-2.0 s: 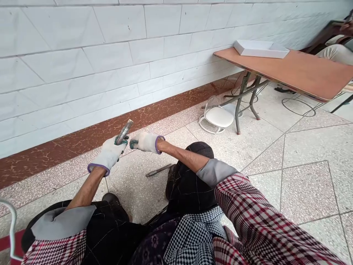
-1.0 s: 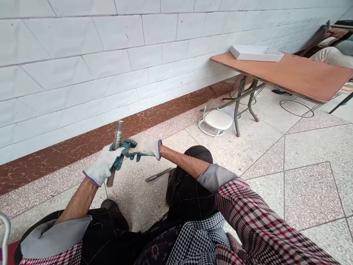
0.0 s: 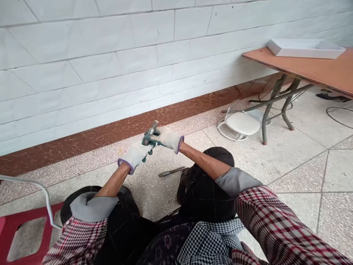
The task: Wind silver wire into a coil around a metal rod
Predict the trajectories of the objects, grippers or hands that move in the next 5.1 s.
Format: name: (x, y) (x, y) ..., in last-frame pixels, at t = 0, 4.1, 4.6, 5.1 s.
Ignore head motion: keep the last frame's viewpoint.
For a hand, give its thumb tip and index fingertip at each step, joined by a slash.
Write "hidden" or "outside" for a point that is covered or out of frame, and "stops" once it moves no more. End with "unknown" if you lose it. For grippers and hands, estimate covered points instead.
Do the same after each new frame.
metal rod with silver wire coil: (148, 137) (134, 151) (135, 149) (129, 137)
left hand: (156, 144)/(153, 145) (127, 160)/(136, 155) (131, 156)/(136, 154) (129, 139)/(132, 137)
right hand: (143, 137)/(147, 138) (149, 138)/(150, 137) (149, 132)/(148, 133) (143, 143)/(144, 146)

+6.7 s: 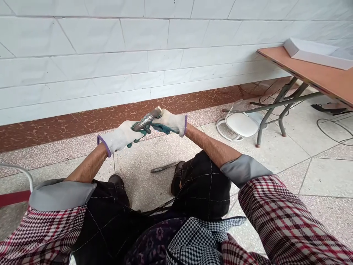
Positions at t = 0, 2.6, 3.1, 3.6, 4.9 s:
metal rod with silver wire coil: (140, 125) (134, 121) (129, 133) (143, 124) (134, 126)
left hand: (143, 135)/(145, 134) (142, 127)/(141, 117) (136, 139)/(138, 136) (145, 129)/(144, 131) (135, 127)/(137, 128)
right hand: (149, 121)/(152, 126) (151, 132)/(150, 134) (151, 134)/(152, 136) (153, 129)/(150, 132) (148, 138)/(147, 141)

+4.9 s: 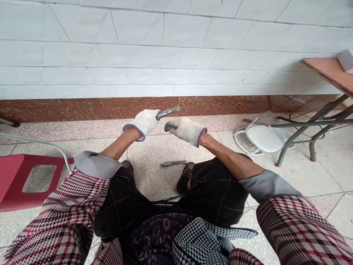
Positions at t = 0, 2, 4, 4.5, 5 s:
metal rod with silver wire coil: (156, 116) (150, 125) (157, 124) (154, 130) (166, 125)
left hand: (157, 118)/(158, 119) (154, 132)/(157, 129) (163, 128)/(164, 126) (165, 134)/(163, 133) (172, 132)/(172, 133)
right hand: (168, 129)/(166, 132) (176, 122)/(173, 124) (176, 127)/(177, 129) (174, 131)/(174, 129) (179, 120)/(175, 111)

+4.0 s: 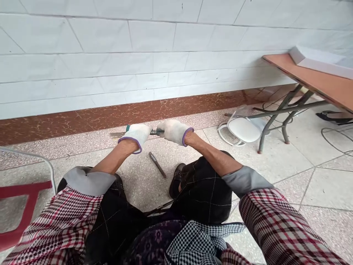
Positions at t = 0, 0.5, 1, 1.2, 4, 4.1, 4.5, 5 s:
metal rod with silver wire coil: (139, 133) (138, 140) (147, 134) (144, 122) (137, 139) (138, 138) (153, 126) (143, 123)
left hand: (146, 136)/(147, 135) (149, 143)/(147, 142) (154, 140)/(155, 141) (153, 128)/(154, 129) (128, 149)/(134, 146) unknown
right hand: (158, 135)/(160, 136) (158, 138)/(157, 136) (160, 127)/(155, 118) (160, 119)/(157, 112) (161, 128)/(161, 129) (161, 128)/(160, 127) unknown

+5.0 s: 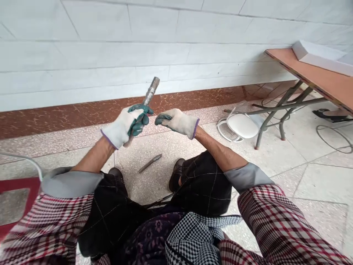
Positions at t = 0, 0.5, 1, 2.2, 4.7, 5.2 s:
metal rod with silver wire coil: (142, 115) (131, 112) (135, 112) (142, 136) hidden hidden
right hand: (158, 122)/(154, 125) (159, 117)/(154, 119) (159, 123)/(157, 123) (164, 119)/(164, 118) unknown

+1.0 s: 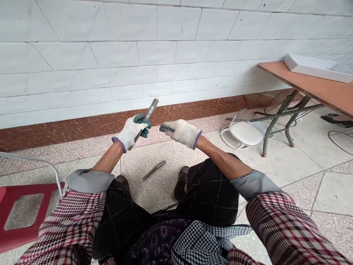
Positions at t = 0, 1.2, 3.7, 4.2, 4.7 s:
metal rod with silver wire coil: (143, 124) (149, 145) hidden hidden (145, 129)
left hand: (150, 127)/(150, 120) (155, 149)/(155, 150) unknown
right hand: (164, 132)/(162, 133) (169, 129)/(169, 128) unknown

